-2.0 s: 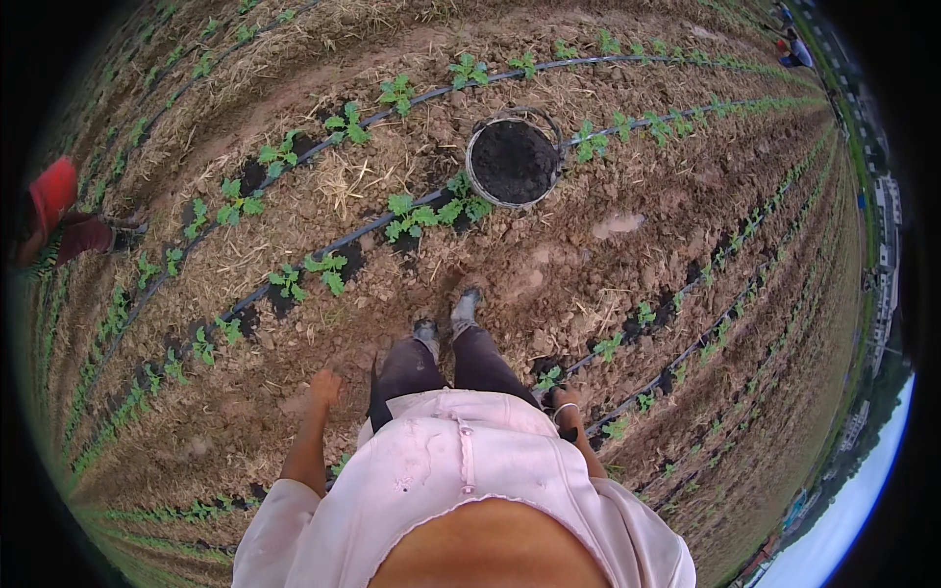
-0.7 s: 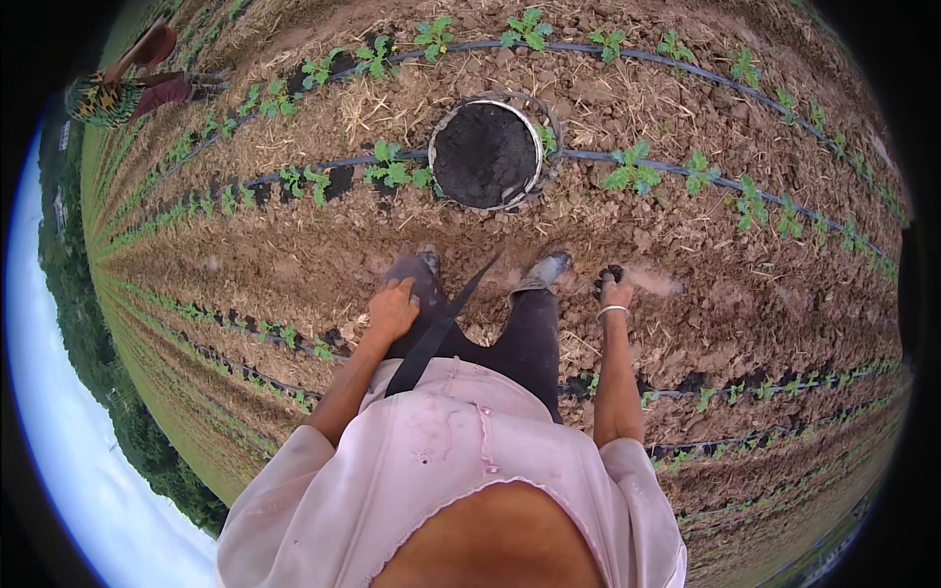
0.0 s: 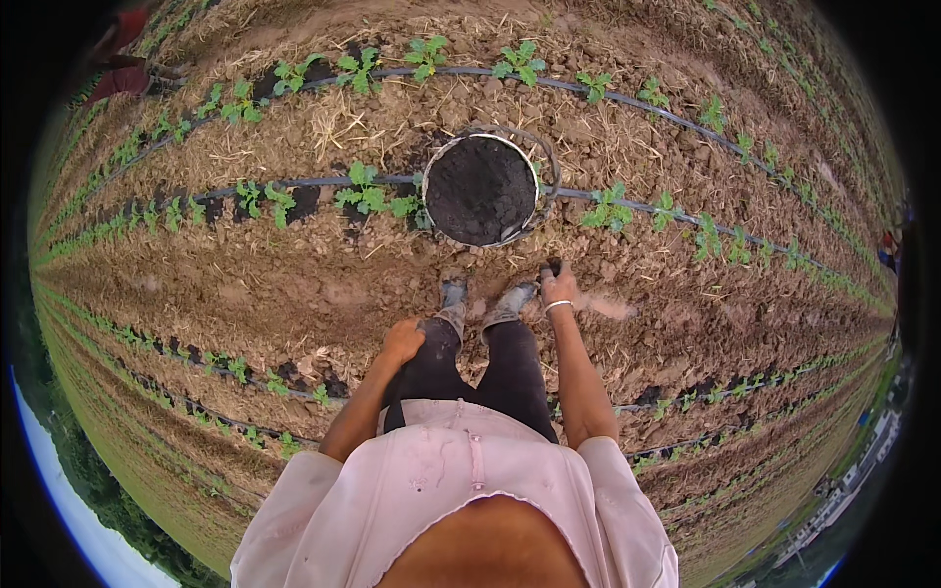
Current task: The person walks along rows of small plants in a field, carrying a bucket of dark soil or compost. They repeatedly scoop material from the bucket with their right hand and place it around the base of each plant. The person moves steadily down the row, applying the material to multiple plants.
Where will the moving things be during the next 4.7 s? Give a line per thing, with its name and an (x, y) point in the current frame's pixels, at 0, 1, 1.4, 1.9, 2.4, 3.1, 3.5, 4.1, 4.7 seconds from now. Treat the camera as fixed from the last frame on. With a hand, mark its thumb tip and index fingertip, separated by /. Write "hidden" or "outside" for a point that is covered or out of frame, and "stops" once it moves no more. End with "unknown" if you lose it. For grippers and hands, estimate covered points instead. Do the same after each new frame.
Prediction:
handful of dark compost: hidden hidden hidden (478, 188) (587, 240) (589, 217) (585, 204) stops
handful of dark compost: hidden hidden hidden hidden hidden hidden hidden (478, 183) (550, 220)
left hand: (421, 331)/(419, 322) (460, 362)/(447, 347) stops
right hand: (544, 269)/(554, 261) (491, 220)/(525, 200) (470, 222)/(491, 185) (474, 198)/(487, 177) (595, 234)/(593, 224) (596, 228)/(595, 227) (493, 230)/(504, 194) (474, 203)/(468, 181) (540, 219)/(547, 203)

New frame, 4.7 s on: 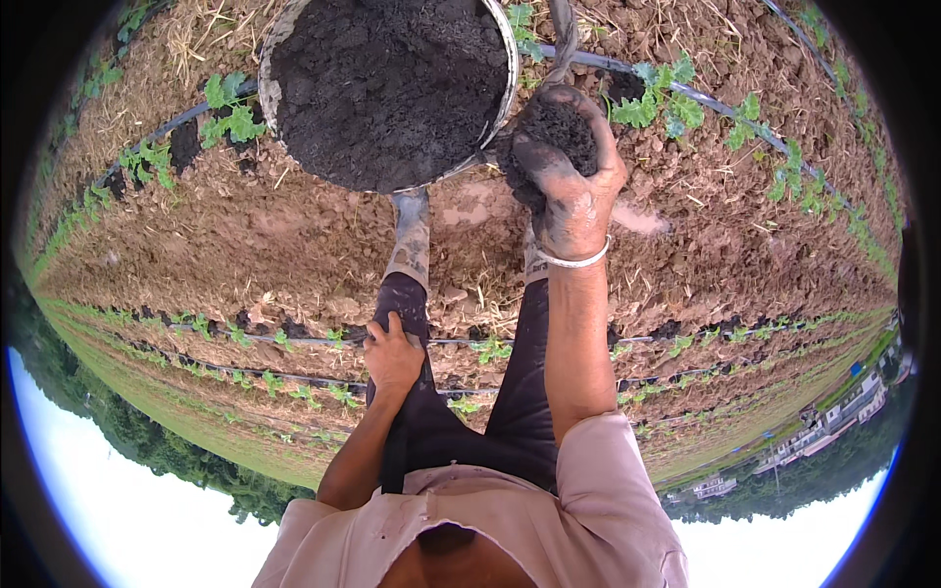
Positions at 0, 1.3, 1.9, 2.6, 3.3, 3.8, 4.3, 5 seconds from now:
white bucket of dark compost: (390, 88) (390, 88) (379, 72) (380, 71) (371, 70) (373, 67) (372, 67) (383, 65)
handful of dark compost: hidden hidden hidden hidden hidden hidden (439, 45) outside
left hand: (408, 338)/(389, 316) (407, 331)/(384, 308) (290, 12)/(294, 3) (306, 0)/(310, 22) outside/(313, 20) (305, 1)/(311, 20) outside/(309, 18) (292, 2)/(300, 14)
right hand: (522, 146)/(545, 99) (417, 64)/outside (423, 78)/(419, 1) (397, 47)/(418, 5) outside (359, 124)/(346, 49) (382, 84)/(362, 38) unknown

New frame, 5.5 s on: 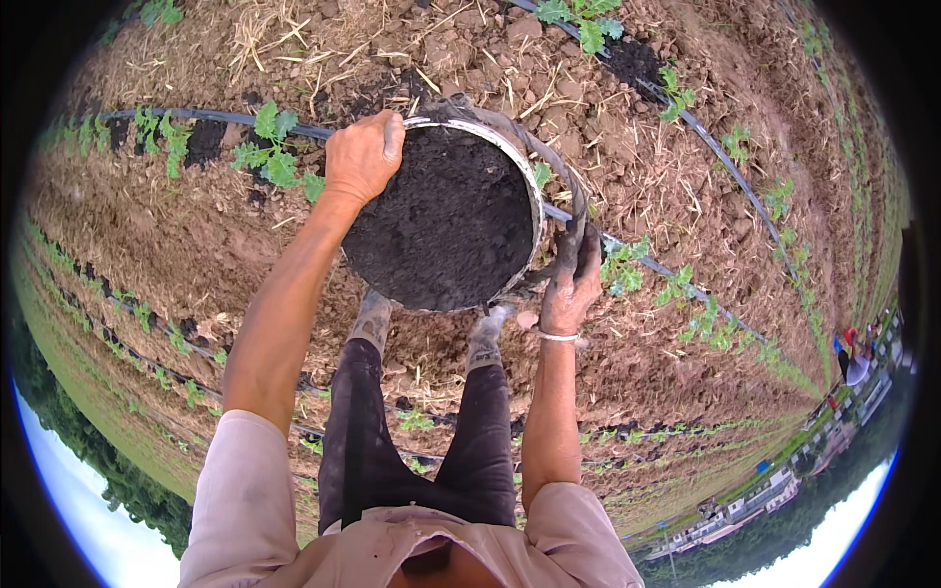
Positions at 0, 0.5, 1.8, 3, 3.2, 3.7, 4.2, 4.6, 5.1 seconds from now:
black drip irrigation hose: (537, 10) (537, 10) (537, 10) (537, 10) (537, 10) outside (482, 8) (523, 26) (515, 31)
left hand: (397, 115)/(389, 125) (414, 112)/(403, 128) (384, 427)/(382, 414) (485, 337)/(471, 325) (508, 375)/(504, 370) (534, 343)/(529, 338) (518, 351)/(513, 343) (510, 346)/(507, 336) (510, 341)/(506, 329)
right hand: (567, 239)/(588, 229) (537, 218)/(594, 218) (521, 213)/(566, 209) (613, 137)/(622, 131) (526, 20)/(538, 11) (461, 3)/outside (459, 19)/(476, 2) (514, 23)/(520, 17) (501, 23)/(515, 20)

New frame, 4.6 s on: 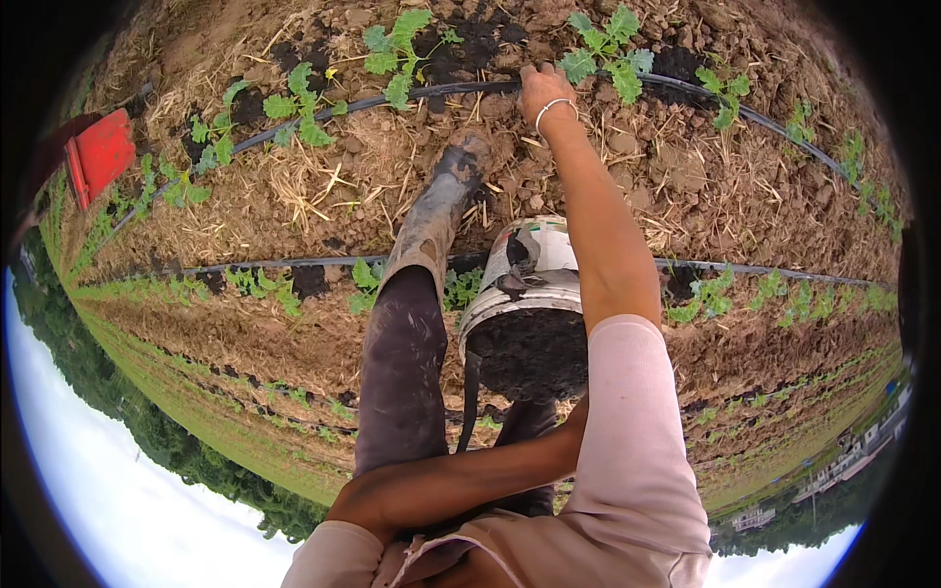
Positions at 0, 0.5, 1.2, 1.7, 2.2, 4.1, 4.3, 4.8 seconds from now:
handful of dark compost: hidden hidden hidden hidden hidden (535, 140) (541, 59) (553, 50)
left hand: (598, 444)/(597, 433) (598, 441)/(597, 427) (615, 432)/(609, 419) (567, 474)/(564, 461) (566, 471)/(564, 456) (588, 463)/(587, 444) (608, 449)/(612, 429) (596, 445)/(590, 424)
right hand: (528, 91)/(530, 77) (516, 102)/(528, 86) (575, 158)/(576, 141) (560, 357)/(567, 338) (544, 347)/(554, 317) (530, 130)/(530, 109) (538, 40)/(552, 39) (620, 135)/(619, 124)

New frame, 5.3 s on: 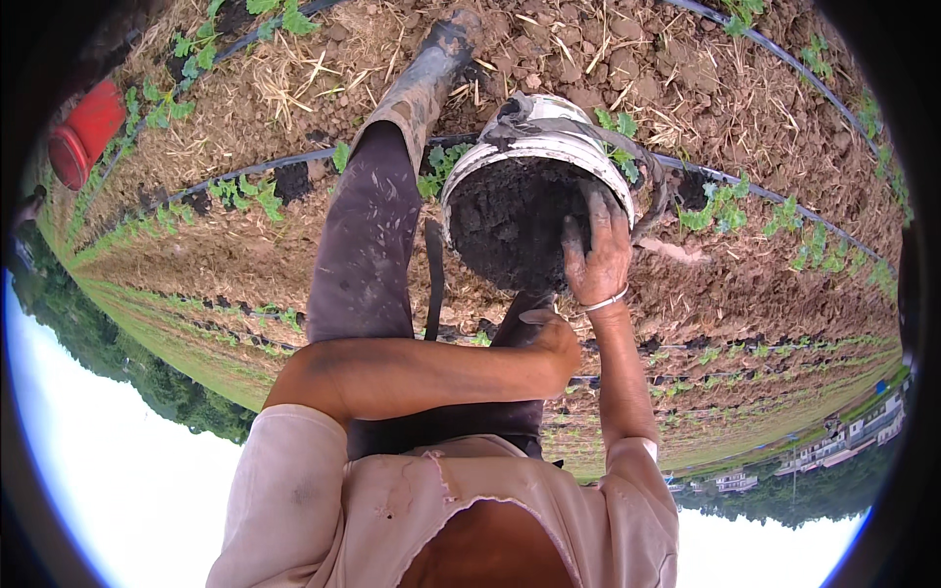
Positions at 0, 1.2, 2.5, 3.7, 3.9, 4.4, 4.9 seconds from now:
handful of dark compost: hidden hidden (570, 203) (571, 227) (661, 293) (740, 234) (752, 221)
left hand: (546, 373)/(543, 357) (526, 380)/(524, 362) (521, 379)/(521, 364) (505, 353)/(504, 343) (503, 351)/(499, 339) (523, 350)/(525, 329) (535, 346)/(538, 327)
right hand: (577, 219)/(592, 182) (535, 225)/(530, 201) (549, 217)/(589, 193) (547, 244)/(572, 202) (652, 294)/(660, 255) (760, 228)/(754, 224) (749, 237)/(753, 232)

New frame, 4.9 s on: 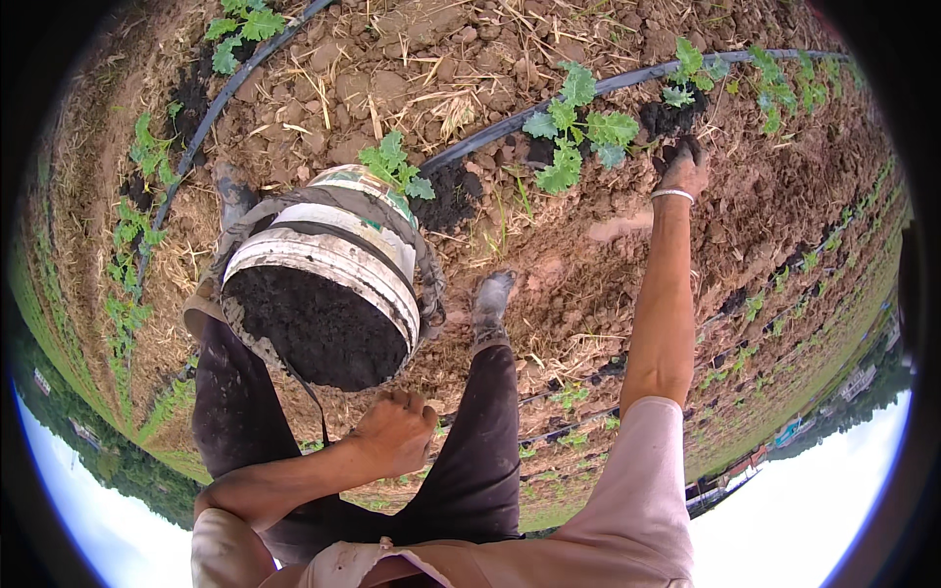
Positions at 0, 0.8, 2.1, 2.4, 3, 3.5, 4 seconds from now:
handful of dark compost: hidden hidden (323, 332) (257, 300) outside hidden hidden
left hand: (417, 440)/(415, 418) (417, 458)/(421, 444) (392, 472)/(399, 456) (384, 461)/(389, 444) (380, 450)/(378, 433) (397, 430)/(396, 413) (387, 453)/(389, 425)
right hand: (678, 140)/(682, 130) (324, 354)/(302, 307) (328, 328)/(322, 292) (283, 281)/(268, 234) outside (468, 157)/(467, 137) (641, 120)/(646, 111)

